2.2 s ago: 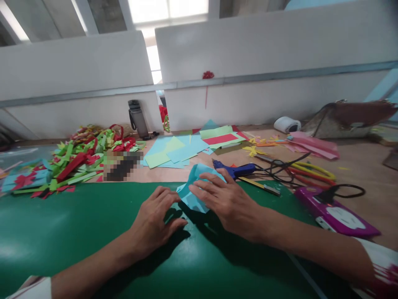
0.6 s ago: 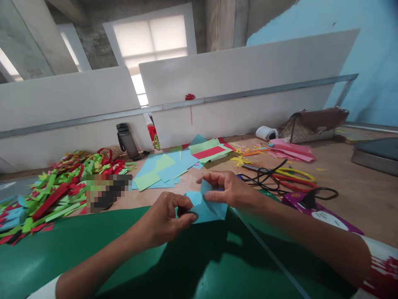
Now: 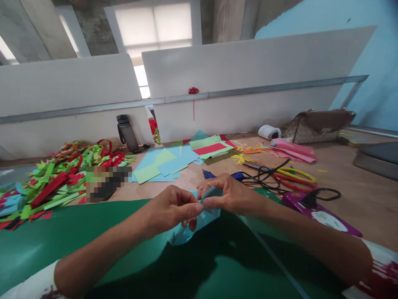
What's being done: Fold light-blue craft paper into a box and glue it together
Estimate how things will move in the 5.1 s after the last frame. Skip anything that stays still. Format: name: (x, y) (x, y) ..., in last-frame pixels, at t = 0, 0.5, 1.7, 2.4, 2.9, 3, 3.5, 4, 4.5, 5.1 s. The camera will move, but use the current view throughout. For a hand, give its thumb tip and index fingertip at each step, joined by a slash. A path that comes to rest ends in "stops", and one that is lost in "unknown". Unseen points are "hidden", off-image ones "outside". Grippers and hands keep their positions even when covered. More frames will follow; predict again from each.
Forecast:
light-blue folded paper box: (197, 218) (196, 208) (200, 202) (197, 208) (195, 200) (195, 199) (190, 194) (192, 195) (194, 195) (195, 197)
left hand: (205, 209)/(196, 224) (199, 205)/(192, 209) (200, 204)/(194, 205) (208, 210)/(199, 218) (201, 195)/(202, 197) (200, 194)/(201, 195) (202, 193)/(202, 194) (198, 196)/(195, 199) (199, 193)/(184, 166) (199, 196)/(197, 184)
right hand: (202, 206)/(202, 205) (207, 185)/(204, 174) (206, 197)/(199, 177) (207, 195)/(198, 178) (208, 192)/(206, 188) (204, 197)/(211, 200) (202, 208)/(213, 215) (203, 212)/(213, 218) (204, 212)/(211, 218) (202, 215)/(209, 219)

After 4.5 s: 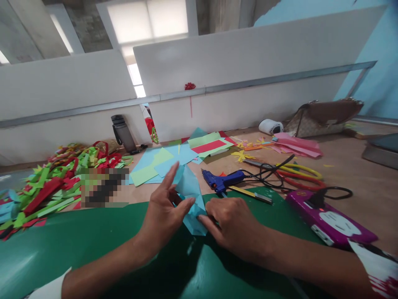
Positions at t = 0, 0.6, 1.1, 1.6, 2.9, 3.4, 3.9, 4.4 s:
light-blue folded paper box: (190, 198) (191, 201) (186, 215) (186, 219) (184, 214) (191, 199) (195, 198) (197, 200)
left hand: (195, 197)/(179, 168) (195, 200)/(193, 186) (197, 203)/(196, 186) (198, 206)/(195, 184) (194, 207)/(192, 175) (194, 217)/(190, 204) (187, 208)/(192, 210) (197, 213)/(199, 216)
right hand: (202, 216)/(210, 221) (200, 219)/(207, 224) (203, 204)/(204, 205) (201, 206)/(201, 203) (199, 202)/(196, 183) (202, 192)/(206, 197) (201, 192)/(208, 197) (201, 199)/(200, 200)

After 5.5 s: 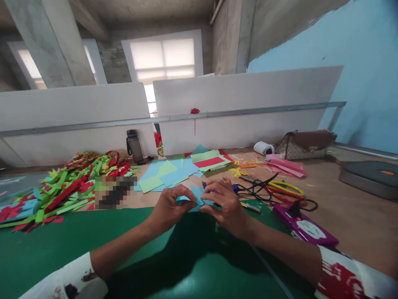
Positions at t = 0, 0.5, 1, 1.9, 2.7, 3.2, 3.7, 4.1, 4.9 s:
light-blue folded paper box: (195, 197) (197, 197) (196, 199) (196, 202) (194, 203) (195, 201) (197, 202) (194, 203) (193, 208)
left hand: (196, 204)/(195, 204) (196, 204)/(197, 192) (194, 203)/(196, 190) (194, 205)/(198, 195) (193, 205)/(197, 195) (194, 205)/(199, 196) (193, 203)/(198, 204) stops
right hand: (201, 205)/(202, 201) (203, 202)/(205, 205) (203, 202)/(206, 208) (204, 204)/(205, 211) (203, 204)/(204, 213) stops

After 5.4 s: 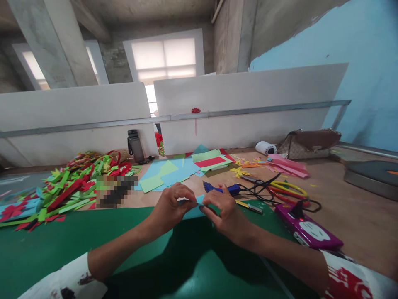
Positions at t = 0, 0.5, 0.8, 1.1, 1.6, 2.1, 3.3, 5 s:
light-blue folded paper box: (195, 208) (198, 203) (196, 208) (197, 207) (198, 201) (195, 202) (174, 204) (165, 210)
blue hot glue gun: (222, 190) (222, 190) (222, 190) (222, 190) (222, 190) (222, 190) (222, 190) (205, 204)
left hand: (197, 202)/(198, 206) (198, 204)/(197, 209) (196, 200)/(195, 207) (197, 201)/(196, 209) (199, 204)/(198, 214) (194, 207)/(194, 216) (178, 222)/(180, 233) (167, 222)/(172, 224)
right hand: (202, 207)/(205, 211) (203, 206)/(204, 211) (203, 204)/(205, 209) (202, 204)/(203, 209) (207, 206)/(202, 212) (207, 208)/(204, 214) (211, 203)/(205, 207) (210, 223)/(224, 235)

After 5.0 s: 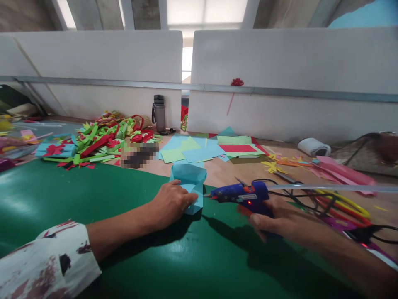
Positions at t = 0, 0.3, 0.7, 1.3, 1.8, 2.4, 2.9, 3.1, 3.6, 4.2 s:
blue hot glue gun: (245, 195) (241, 201) (235, 209) (230, 212) (229, 214) (228, 216) (226, 219) (226, 218) (228, 219) (225, 221)

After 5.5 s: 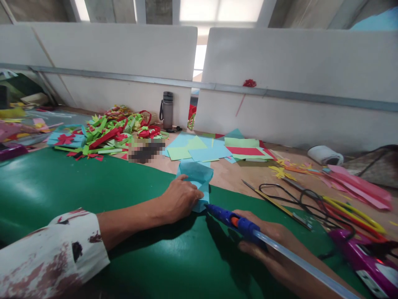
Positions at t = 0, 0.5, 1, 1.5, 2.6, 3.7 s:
light-blue folded paper box: (195, 184) (197, 184) (202, 186) stops
blue hot glue gun: (237, 223) (254, 198) (266, 181) (263, 188) (275, 194) (275, 194)
left hand: (194, 197)/(198, 201) (194, 198)/(197, 202) (200, 198)/(208, 203) (200, 199)/(211, 202) (199, 197)/(202, 202) (200, 215)/(206, 214)

